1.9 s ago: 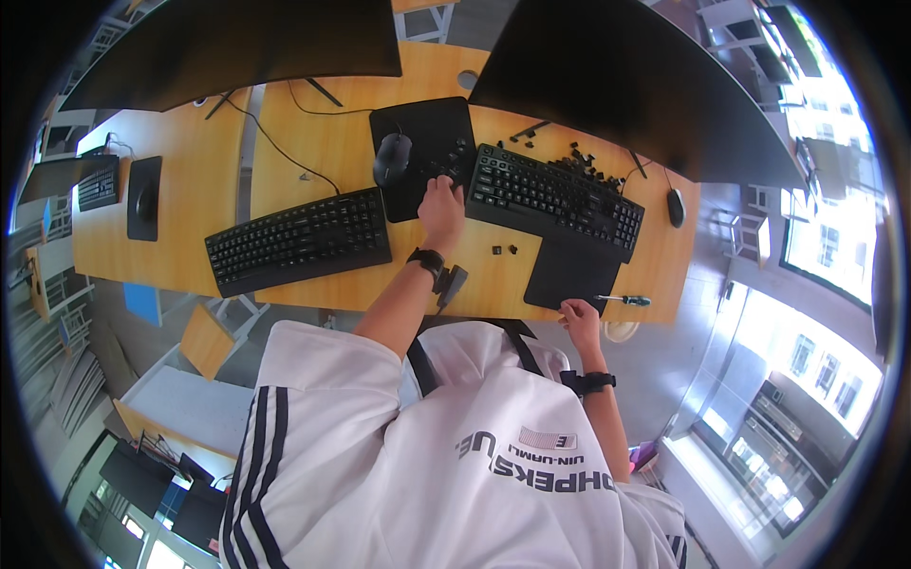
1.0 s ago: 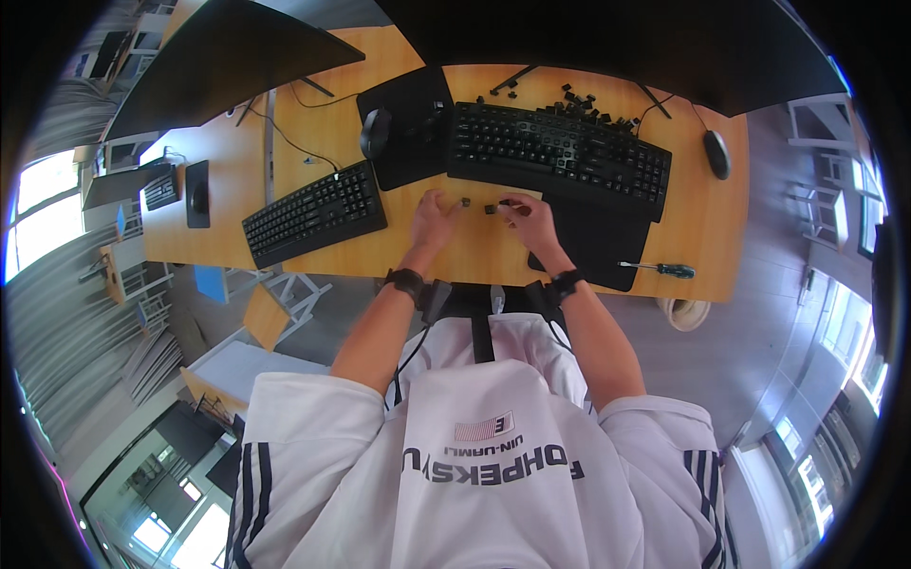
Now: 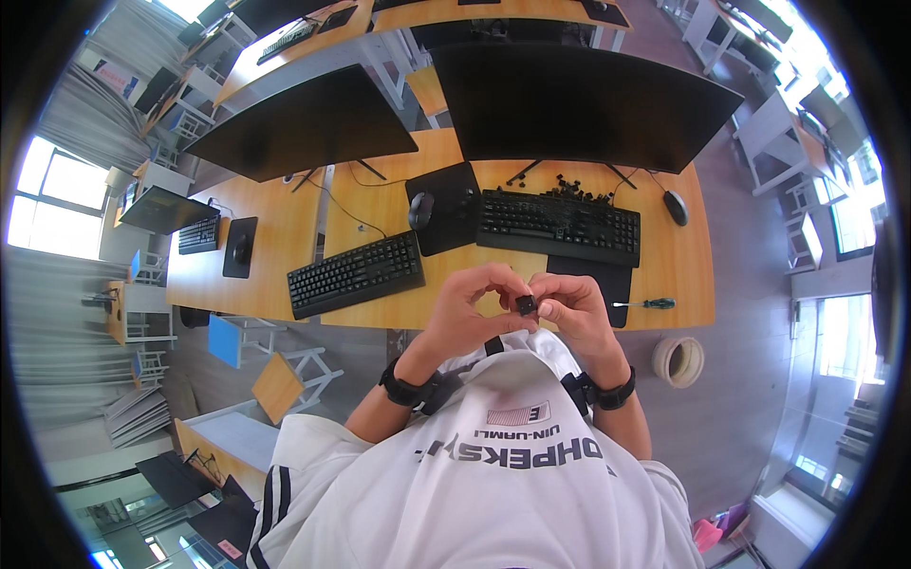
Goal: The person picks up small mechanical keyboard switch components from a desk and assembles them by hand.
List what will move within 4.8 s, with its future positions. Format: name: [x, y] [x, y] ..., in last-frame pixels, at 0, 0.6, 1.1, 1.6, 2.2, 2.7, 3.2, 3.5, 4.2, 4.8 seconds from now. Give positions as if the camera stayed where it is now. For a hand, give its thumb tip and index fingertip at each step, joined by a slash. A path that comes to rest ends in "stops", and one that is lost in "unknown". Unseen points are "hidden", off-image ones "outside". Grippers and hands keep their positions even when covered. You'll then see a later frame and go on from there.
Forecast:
small black keycap: [525, 304] [467, 311] [455, 308] [454, 297] [537, 270] [558, 243] [561, 240] [561, 240] [560, 243] hidden
left hand: [531, 326]/[531, 292] [476, 325]/[466, 298] [455, 320]/[451, 297] [456, 306]/[452, 289] [533, 273]/[531, 263] [554, 244]/[553, 241] [555, 240]/[555, 238] [557, 241]/[556, 238] [553, 240]/[553, 238] [469, 281]/[463, 272]
right hand: [536, 305]/[525, 300] [479, 295]/[459, 302] [465, 294]/[451, 299] [462, 294]/[455, 291] [545, 272]/[546, 268] [565, 245]/[565, 243] [567, 240]/[567, 239] [568, 238]/[567, 238] [570, 239]/[571, 238] [557, 274]/[559, 273]

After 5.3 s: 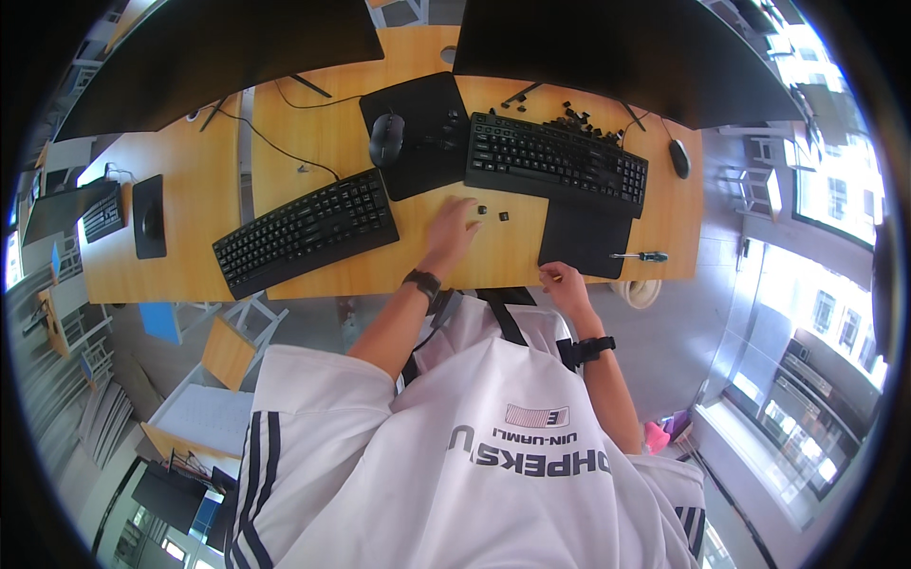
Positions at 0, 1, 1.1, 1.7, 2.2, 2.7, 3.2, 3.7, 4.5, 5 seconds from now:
small black keycap: [504, 216] [503, 216] [506, 215] [589, 276] [587, 277] [573, 269] [563, 265] [576, 274] [567, 276] [555, 260]
left hand: [480, 220]/[478, 201] [444, 245]/[445, 247] [450, 241]/[452, 245] [551, 231]/[575, 257] [548, 235]/[577, 259] [542, 229]/[562, 254] [532, 237]/[551, 256] [540, 253]/[550, 265] [545, 253]/[555, 266] [524, 248]/[541, 253]
right hand: [541, 274]/[542, 270] [494, 219]/[495, 209] [497, 219]/[498, 209] [565, 279]/[578, 255] [568, 277]/[580, 249] [560, 269]/[572, 247] [558, 268]/[564, 245] [558, 280]/[567, 256] [559, 281]/[561, 259] [550, 266]/[551, 242]

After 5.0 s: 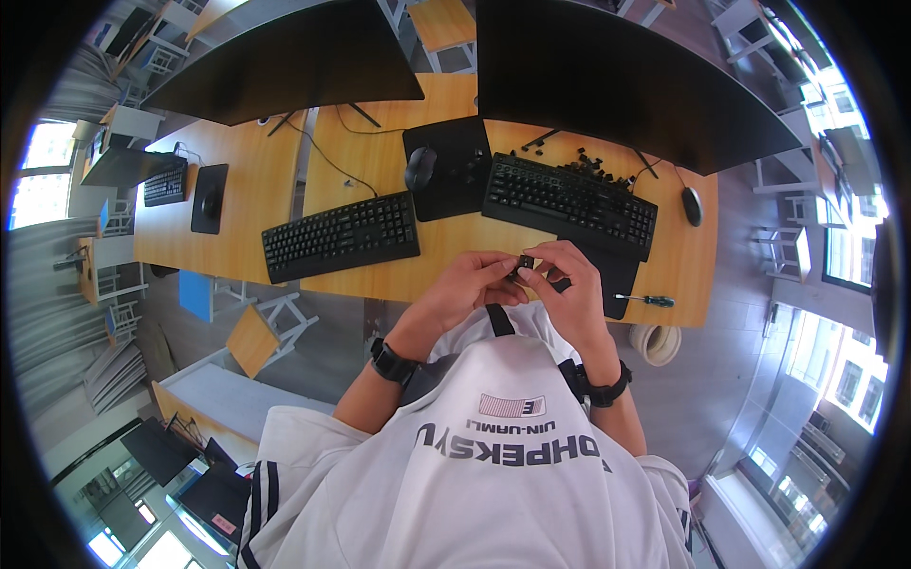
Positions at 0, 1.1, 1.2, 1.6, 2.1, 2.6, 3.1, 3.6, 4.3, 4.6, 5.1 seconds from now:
small black keycap: [525, 263] [525, 234] [523, 233] hidden hidden hidden hidden hidden hidden hidden hidden
small black keycap: hidden hidden hidden hidden [570, 172] [567, 196] [541, 255] [526, 269] [535, 264] [528, 265] [523, 258]
left hand: [508, 257]/[526, 266] [512, 220]/[526, 229] [512, 219]/[525, 227] [502, 199]/[515, 206] [494, 205]/[510, 215] [507, 210]/[527, 203] [528, 241]/[547, 248] [516, 250]/[532, 259] [522, 252]/[528, 257] [521, 248]/[535, 258] [529, 232]/[550, 243]
right hand: [527, 273]/[530, 253] [528, 242]/[531, 222] [527, 240]/[531, 219] [582, 176]/[583, 169] [571, 174]/[573, 170] [570, 204]/[573, 190] [541, 267]/[548, 248] [526, 281]/[534, 264] [532, 274]/[537, 257] [532, 276]/[538, 260] [533, 272]/[539, 250]

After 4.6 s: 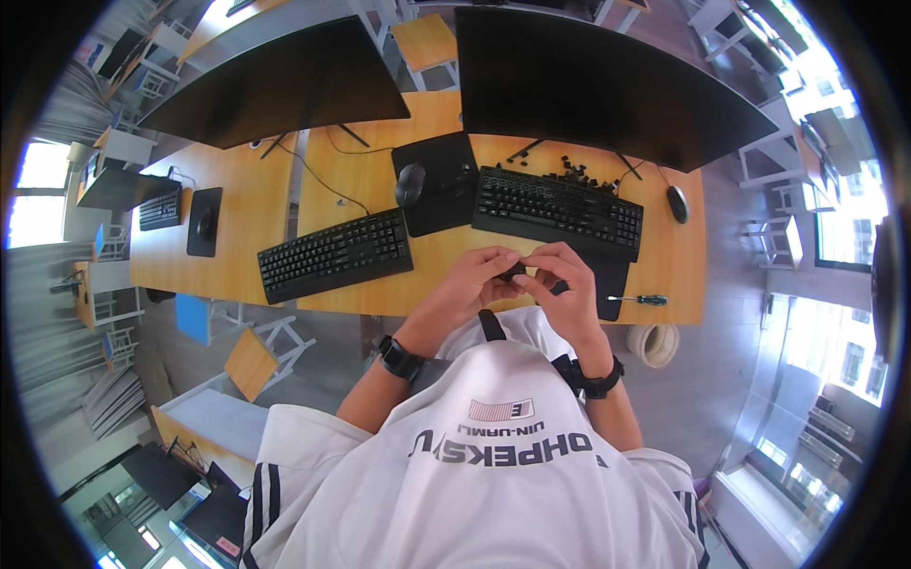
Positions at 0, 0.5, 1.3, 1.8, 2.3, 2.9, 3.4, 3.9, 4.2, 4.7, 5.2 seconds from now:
left hand: [510, 253]/[524, 262] [516, 237]/[538, 247] [489, 263]/[489, 272] [491, 272]/[492, 266] [502, 263]/[497, 247] [467, 201]/[453, 177] [451, 225]/[442, 208] [443, 228]/[431, 219] [443, 229]/[434, 221] [434, 235]/[444, 231] [443, 239]/[443, 229]
right hand: [523, 279]/[527, 263] [523, 275]/[527, 253] [562, 232]/[567, 224] [606, 201]/[607, 195] [597, 217]/[597, 209] [475, 175]/[464, 160] [465, 209]/[456, 201] [488, 218]/[484, 204] [479, 247]/[475, 238] [445, 238]/[442, 228] [447, 239]/[446, 229]

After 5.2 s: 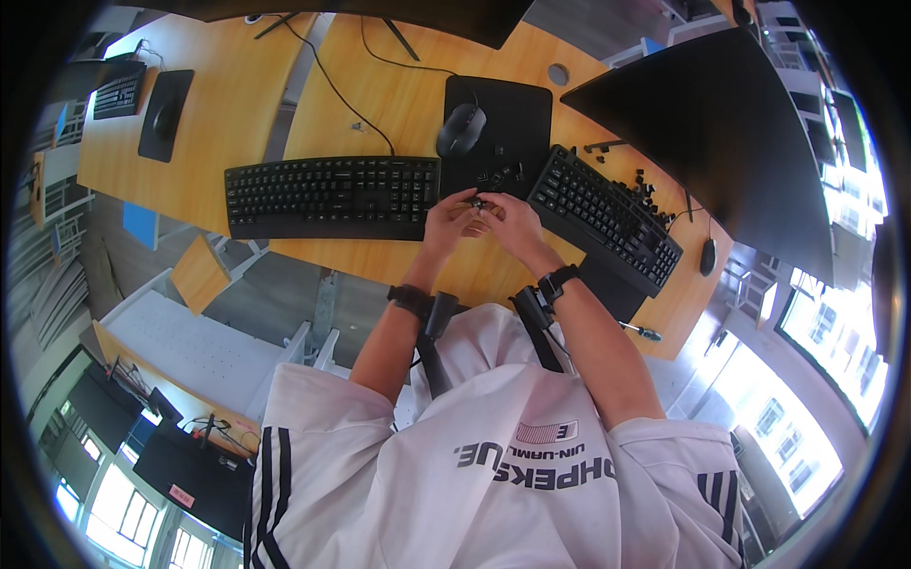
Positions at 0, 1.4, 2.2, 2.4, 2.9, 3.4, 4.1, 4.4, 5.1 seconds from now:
small black keycap: [477, 203] [500, 219] hidden hidden hidden hidden hidden hidden hidden
left hand: [476, 208]/[476, 192] [474, 207]/[482, 209] [450, 209]/[464, 216] [471, 191]/[485, 202] [464, 202]/[475, 216] [502, 208]/[515, 207] [446, 236]/[457, 225] [447, 223]/[455, 218] [452, 219]/[465, 230]
right hand: [482, 213]/[483, 197] [514, 210]/[492, 210] [517, 181]/[527, 178] [498, 210]/[501, 200] [521, 161]/[520, 167] [519, 197]/[507, 222] [504, 177]/[509, 159] [505, 175]/[507, 169] [484, 175]/[491, 162]

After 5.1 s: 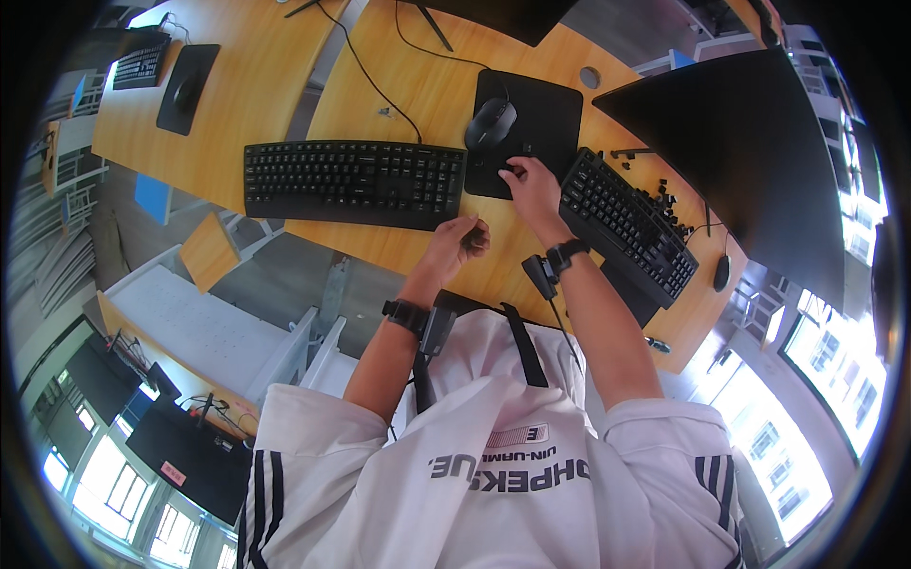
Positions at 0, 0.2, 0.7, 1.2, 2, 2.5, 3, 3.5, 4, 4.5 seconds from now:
small black keycap: [508, 169] [517, 188] hidden hidden hidden hidden hidden hidden hidden hidden
small black keycap: hidden hidden hidden [503, 178] [546, 236] [565, 284] [565, 309] [572, 269] [576, 238] [573, 177]
left hand: [472, 215]/[483, 228] [469, 207]/[488, 216] [472, 204]/[487, 216] [464, 223]/[476, 224] [510, 241]/[513, 215] [557, 296]/[565, 277] [560, 315]/[571, 308] [575, 287]/[588, 279] [571, 243]/[574, 231] [571, 177]/[568, 172]
right hand: [507, 174]/[514, 162] [530, 188]/[511, 185] [487, 186]/[498, 174] [489, 173]/[502, 172] [555, 239]/[544, 229] [580, 277]/[557, 279] [574, 303]/[563, 291] [579, 286]/[581, 271] [581, 247]/[584, 236] [579, 180]/[580, 179]

